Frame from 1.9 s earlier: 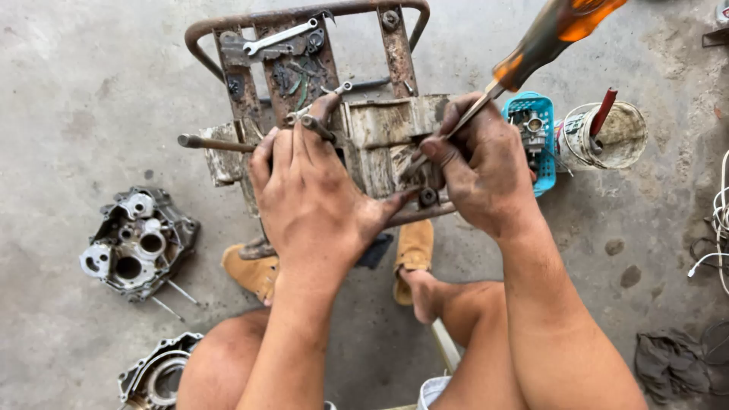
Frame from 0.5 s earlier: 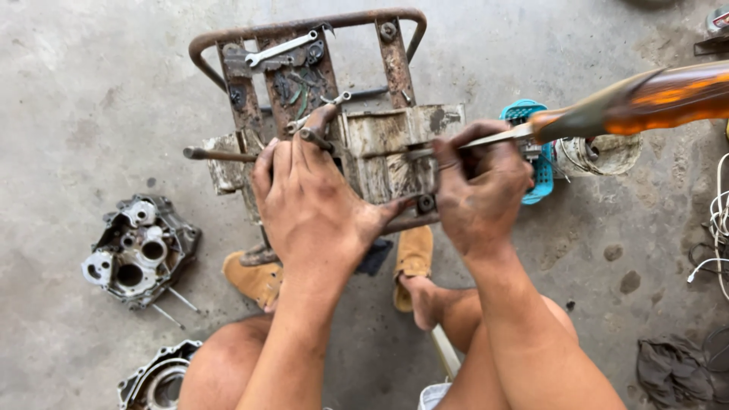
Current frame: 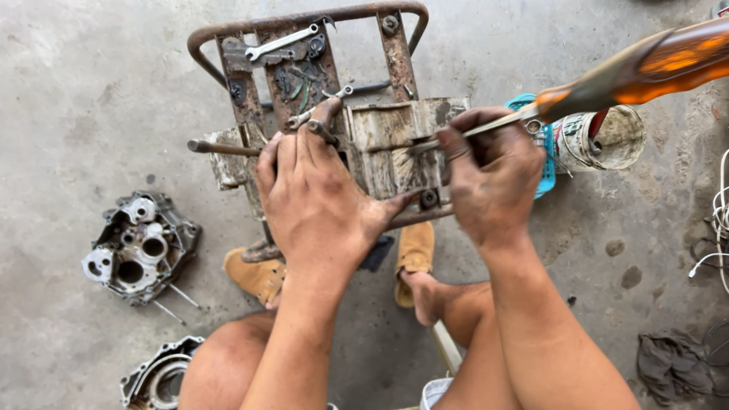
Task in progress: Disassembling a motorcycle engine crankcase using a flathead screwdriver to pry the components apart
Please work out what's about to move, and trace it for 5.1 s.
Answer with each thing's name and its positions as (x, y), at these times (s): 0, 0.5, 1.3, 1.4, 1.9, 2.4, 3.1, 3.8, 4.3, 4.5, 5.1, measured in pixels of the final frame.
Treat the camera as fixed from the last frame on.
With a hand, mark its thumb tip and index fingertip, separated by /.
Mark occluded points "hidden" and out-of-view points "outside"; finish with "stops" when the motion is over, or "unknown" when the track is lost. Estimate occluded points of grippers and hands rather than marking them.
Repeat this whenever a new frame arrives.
flathead screwdriver with orange and grey handle: (558, 104) (562, 112) (547, 93) (526, 94) (521, 102) (532, 98) (529, 105) (525, 96) (554, 70) (538, 65) (507, 85)
left hand: (419, 198)/(325, 109) (411, 197)/(327, 106) (426, 194)/(326, 107) (416, 197)/(326, 105) (409, 200)/(331, 101) (375, 194)/(329, 98) (374, 189)/(333, 94) (396, 196)/(332, 97) (399, 172)/(308, 99) (382, 165)/(400, 131) (392, 182)/(395, 97)
right hand: (440, 131)/(455, 125) (450, 141)/(460, 140) (437, 139)/(448, 132) (422, 151)/(434, 143) (427, 169)/(434, 158) (429, 158)/(442, 144) (429, 178)/(441, 160) (429, 166)/(444, 149) (456, 136)/(473, 122) (446, 133)/(460, 118) (443, 170)/(447, 146)

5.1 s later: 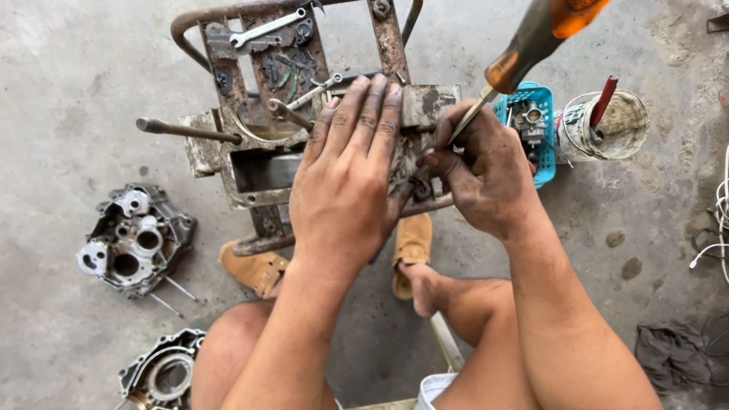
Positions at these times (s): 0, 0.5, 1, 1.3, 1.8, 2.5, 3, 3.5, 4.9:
flathead screwdriver with orange and grey handle: (505, 74) (542, 65) (521, 59) (523, 54) (502, 64) (500, 69) (522, 59) (501, 64) (484, 60)
left hand: (386, 175)/(388, 86) (382, 173)/(395, 89) (380, 170)/(391, 92) (384, 170)/(398, 96) (392, 167)/(401, 94) (389, 167)/(398, 94) (391, 167)/(403, 94) (392, 169)/(402, 96) (391, 172)/(399, 100)
right hand: (438, 163)/(442, 138) (441, 145)/(456, 121) (433, 141)/(448, 118) (437, 137)/(449, 119) (430, 152)/(439, 133) (428, 154)/(431, 135) (441, 144)/(448, 121) (439, 159)/(433, 132) (433, 150)/(422, 125)

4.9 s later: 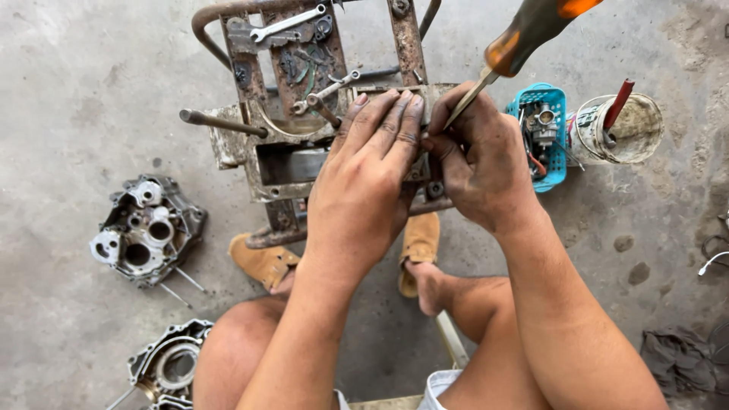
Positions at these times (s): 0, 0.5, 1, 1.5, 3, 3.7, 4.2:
flathead screwdriver with orange and grey handle: (502, 58) (506, 55) (533, 69) (533, 43) (572, 78) (532, 62) (591, 106)
left hand: (404, 170)/(415, 97) (404, 167)/(417, 96) (417, 171)/(414, 155) (422, 188)/(422, 191) (417, 174)/(416, 101) (418, 169)/(420, 99) (418, 177)/(419, 100)
right hand: (446, 148)/(437, 123) (434, 151)/(435, 128) (435, 151)/(440, 136) (477, 100)/(472, 92) (477, 117)/(508, 108) (460, 116)/(478, 108) (490, 121)/(518, 122)

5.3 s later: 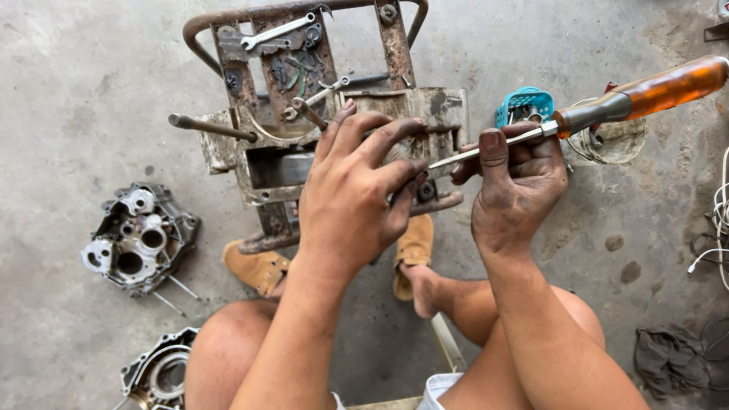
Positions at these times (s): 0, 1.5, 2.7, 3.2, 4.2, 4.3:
flathead screwdriver with orange and grey handle: (576, 120) (564, 108) (560, 89) (569, 116) (591, 117) (586, 114)
left hand: (409, 181)/(421, 162) (408, 181)/(398, 115) (409, 180)/(399, 112) (408, 179)/(399, 114) (427, 194)/(423, 184) (429, 201)/(423, 189)
right hand: (488, 136)/(505, 137) (450, 136)/(501, 126) (456, 116)/(482, 113) (448, 123)/(483, 121) (466, 116)/(505, 114) (463, 113)/(501, 113)

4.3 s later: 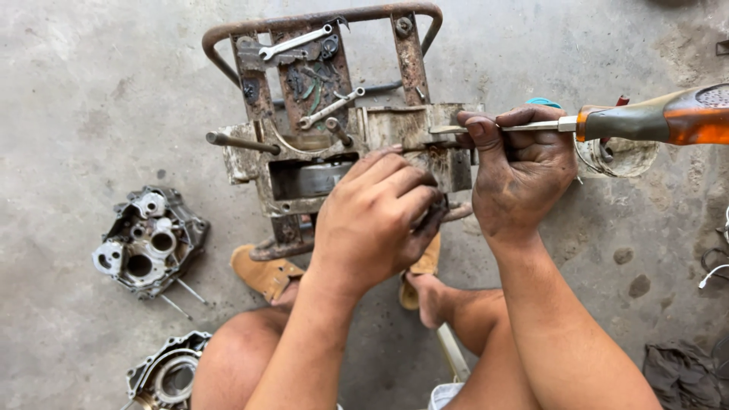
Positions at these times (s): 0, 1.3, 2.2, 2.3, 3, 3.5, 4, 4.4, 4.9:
flathead screwdriver with orange and grey handle: (595, 123) (571, 85) (552, 111) (570, 106) (549, 114) (544, 84) (552, 88) (570, 84) (623, 131)
left hand: (436, 206)/(431, 195) (438, 217)/(428, 202) (437, 214)/(430, 187) (439, 207)/(434, 176) (437, 218)/(427, 190) (440, 226)/(431, 190) (437, 215)/(432, 182) (443, 212)/(432, 186) (425, 197)/(423, 105)
right hand: (472, 120)/(510, 121) (445, 105)/(476, 108) (432, 111)/(457, 115) (445, 106)/(473, 108) (423, 116)/(453, 113) (414, 107)/(443, 103) (433, 113)/(458, 108) (443, 113)/(473, 102) (494, 148)/(534, 147)

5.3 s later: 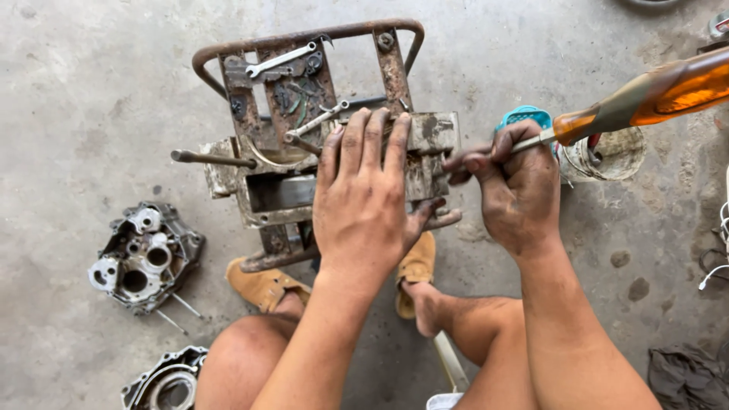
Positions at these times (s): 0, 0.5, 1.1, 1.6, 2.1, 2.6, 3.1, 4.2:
flathead screwdriver with orange and grey handle: (578, 125) (581, 117) (572, 88) (577, 99) (579, 103) (595, 91) (584, 85) (578, 87)
grimy engine crankcase with long studs: (334, 169) (337, 174) (334, 174) (335, 177) (337, 182) stops
left hand: (427, 200)/(394, 112) (430, 206)/(394, 118) (440, 203)/(395, 110) (440, 210)/(392, 113) (438, 216)/(391, 120) (446, 213)/(391, 120) (440, 215)/(391, 124) (441, 215)/(395, 128)
right hand: (469, 162)/(501, 154) (463, 152)/(492, 148) (469, 131)/(493, 125) (471, 150)/(494, 141) (470, 126)/(493, 126) (482, 104)/(505, 106) (466, 118)/(490, 114) (458, 129)/(481, 125)

